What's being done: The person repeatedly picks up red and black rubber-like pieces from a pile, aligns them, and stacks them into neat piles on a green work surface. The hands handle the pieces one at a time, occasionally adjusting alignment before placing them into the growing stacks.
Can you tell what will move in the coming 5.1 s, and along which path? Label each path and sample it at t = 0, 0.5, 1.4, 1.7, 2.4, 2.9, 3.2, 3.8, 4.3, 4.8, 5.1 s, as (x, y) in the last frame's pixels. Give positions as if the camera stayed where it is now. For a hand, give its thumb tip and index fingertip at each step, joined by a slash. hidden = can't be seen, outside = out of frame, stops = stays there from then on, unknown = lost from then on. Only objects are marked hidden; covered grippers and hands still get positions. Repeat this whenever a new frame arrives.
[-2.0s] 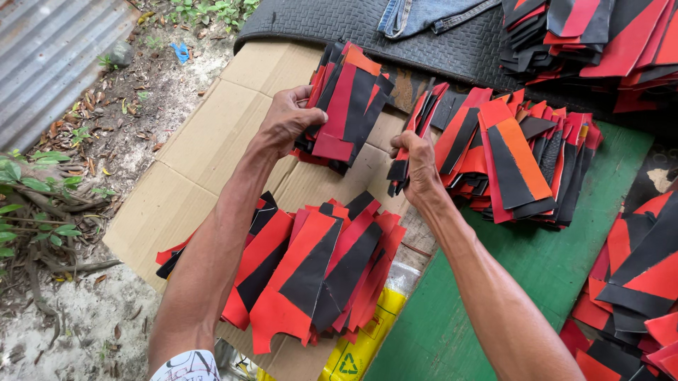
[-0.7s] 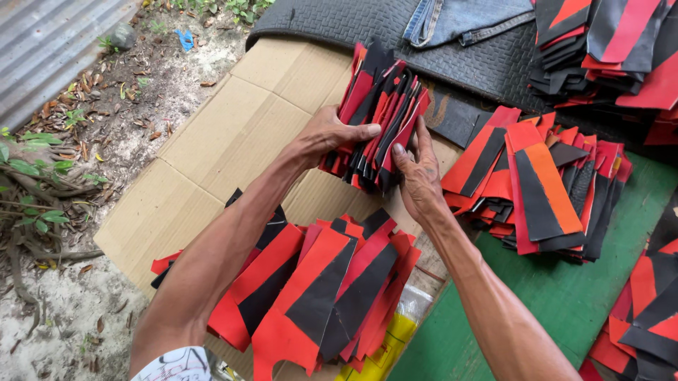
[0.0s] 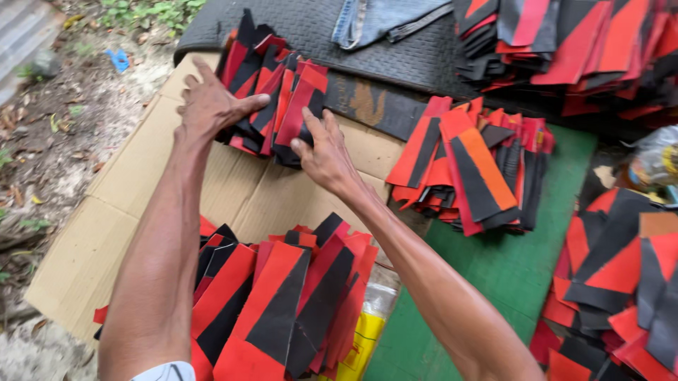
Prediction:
thick bundle of crimson and black pieces: (263, 93) (258, 78) stops
bundle of red and black pieces with brown and yellow tabs: (651, 275) (651, 275) (651, 275) (651, 275) (672, 288) (653, 292) outside outside (672, 284) outside outside
left hand: (269, 102)/(191, 55) (424, 154)/(407, 151) (507, 175)/(501, 154) (654, 297)/(619, 289) outside outside/(673, 313) outside outside outside outside outside
right hand: (293, 141)/(302, 105) (471, 194)/(511, 160) outside outside outside outside outside outside outside outside outside

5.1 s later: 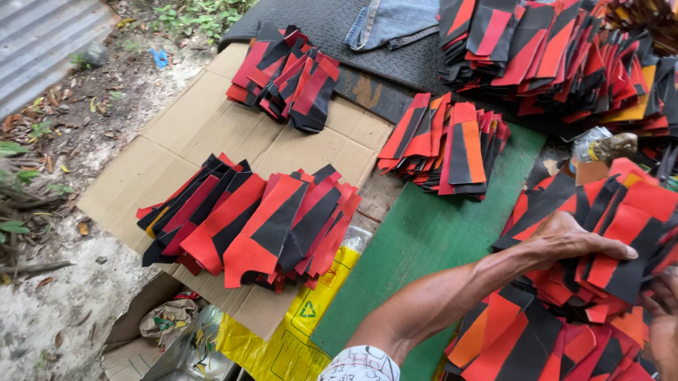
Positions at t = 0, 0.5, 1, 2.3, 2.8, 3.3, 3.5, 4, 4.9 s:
bundle of red and black pieces with brown and yellow tabs: (620, 235) (609, 236) (596, 210) (446, 181) (332, 66) (309, 85) (307, 77) (324, 87) (339, 107)
bundle of red, maroon and black pieces: (535, 210) (535, 210) (535, 210) (535, 210) (535, 210) (535, 210) (535, 210) (535, 210) (580, 280)
left hand: (632, 255)/(622, 254) (610, 250)/(589, 246) (591, 214)/(580, 213) (452, 214)/(466, 180) (335, 61)/(326, 38) (316, 95)/(291, 62) (316, 90)/(284, 39) (342, 116)/(333, 69) (560, 256)/(553, 212)
right hand: (658, 279)/(652, 269) (648, 277)/(639, 267) (663, 263)/(649, 255) (490, 195)/(517, 182) (426, 161)/(435, 141) (406, 194)/(415, 174) (420, 206)/(429, 184) (435, 220)/(442, 197) (614, 319)/(655, 314)

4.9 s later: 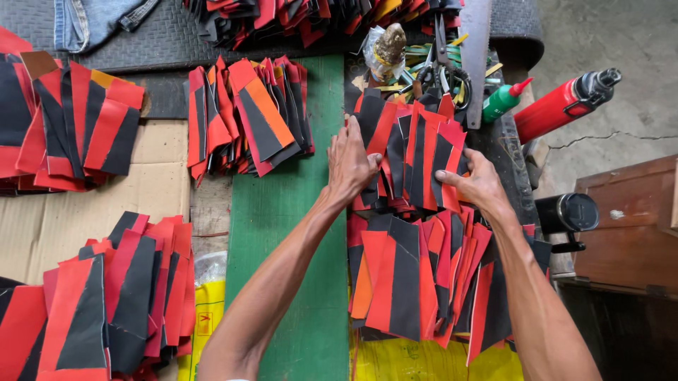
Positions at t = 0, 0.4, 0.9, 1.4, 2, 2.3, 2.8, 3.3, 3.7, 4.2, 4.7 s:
bundle of red, maroon and black pieces: (411, 153) (411, 152) (418, 150) (399, 150) (406, 152) (428, 136) (397, 116) (98, 98) (48, 67) (53, 95) (70, 107)
left hand: (376, 153)/(351, 116) (391, 143)/(382, 134) (407, 143)/(398, 154) (370, 161)/(350, 143) (375, 162)/(366, 147) (393, 148)/(373, 124) (369, 160)/(368, 110) outside outside (4, 115)/outside (108, 107)/(94, 87)
right hand: (441, 175)/(465, 149) (444, 171)/(461, 152) (441, 152)/(457, 134) (397, 158)/(409, 141) (396, 165)/(399, 140) (427, 156)/(430, 116) (397, 163)/(395, 118) outside outside (56, 132)/(67, 87) (298, 75)/(283, 64)

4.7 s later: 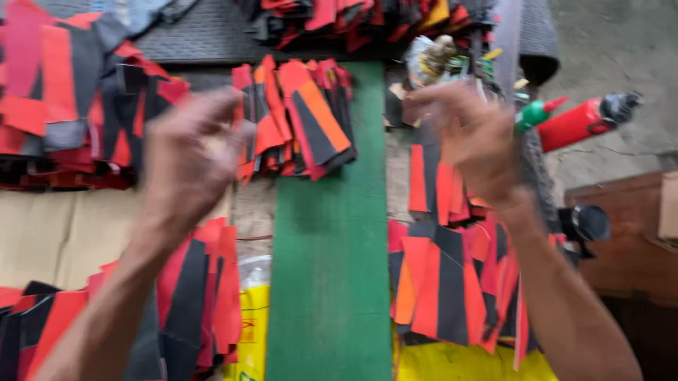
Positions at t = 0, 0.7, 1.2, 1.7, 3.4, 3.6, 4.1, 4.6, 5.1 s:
bundle of red, brown and black pieces: (440, 180) (484, 186) (482, 185) (498, 172) hidden outside outside outside outside
left hand: (249, 132)/(238, 110) (462, 192)/(445, 186) (458, 191)/(446, 171) (468, 173)/(464, 162) unknown
right hand: (437, 119)/(424, 107) (513, 191)/(517, 185) (506, 187)/(505, 178) (500, 189)/(492, 159) (158, 133)/(168, 103) (170, 166)/(181, 134) (156, 168)/(167, 136) (230, 187)/(227, 154) (397, 170)/(396, 155)

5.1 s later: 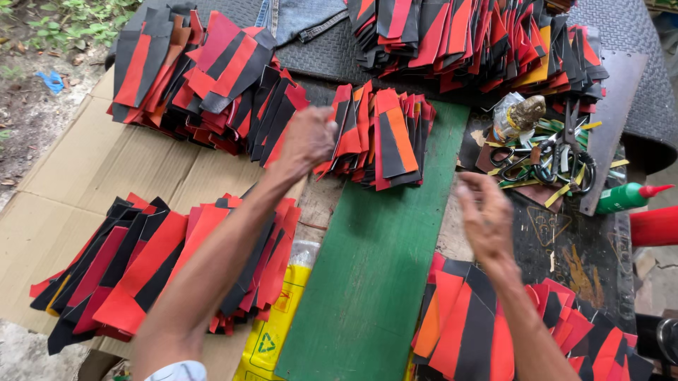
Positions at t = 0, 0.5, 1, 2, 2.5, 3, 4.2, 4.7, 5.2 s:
small bundle of narrow red and black pieces: (347, 127) (345, 139) (346, 135) (367, 257) (369, 307) (367, 304) (288, 335) (318, 328) (334, 333)
left hand: (330, 121)/(328, 121) (346, 142)/(328, 145) (347, 138)/(332, 143) (379, 277)/(388, 241) (381, 328)/(384, 296) (367, 330)/(371, 304) (309, 367)/(309, 328) (331, 356)/(338, 327) (348, 360)/(355, 332)
right hand: (461, 187)/(462, 175) (396, 173)/(411, 156) (396, 178)/(414, 162) (397, 274)/(407, 254) (400, 326)/(403, 315) (392, 329)/(406, 315) (415, 352)/(419, 325) (429, 364)/(421, 346) (428, 367)/(415, 343)

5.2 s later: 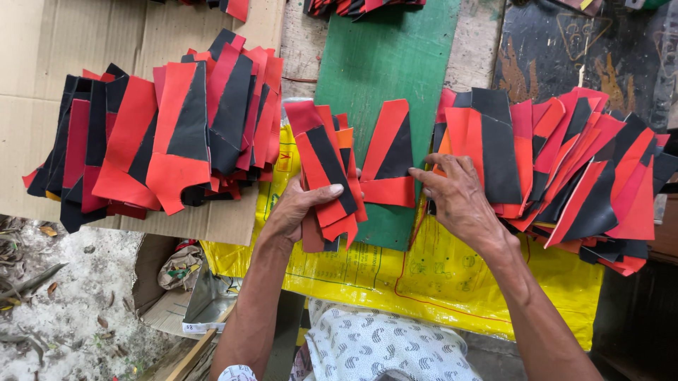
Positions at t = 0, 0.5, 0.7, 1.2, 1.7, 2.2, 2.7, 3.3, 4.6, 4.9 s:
small bundle of narrow red and black pieces: (326, 171) (346, 154) (350, 148) (331, 135) (335, 157) (308, 155) (305, 160) (318, 154) (306, 163) (320, 107)
single red piece with black triangle: (389, 157) (406, 145) (411, 142) (409, 138) (407, 142) (400, 140) (400, 142) (384, 142) (370, 128) (375, 127)
left hand: (340, 188)/(347, 166) (358, 171)/(363, 150) (364, 165)/(369, 144) (342, 153)/(350, 131) (343, 178)/(346, 154) (317, 174)/(326, 129) (309, 187)/(326, 143) (319, 183)/(340, 149) (315, 182)/(316, 155) (326, 131)/(327, 109)
right hand: (430, 189)/(414, 169) (415, 202)/(422, 163) (417, 198)/(423, 162) (429, 173)/(422, 158) (416, 177)/(427, 137) (411, 186)/(410, 155) (401, 196)/(407, 160) (386, 187)/(389, 155) (388, 170)/(386, 144) (385, 172)/(387, 121)

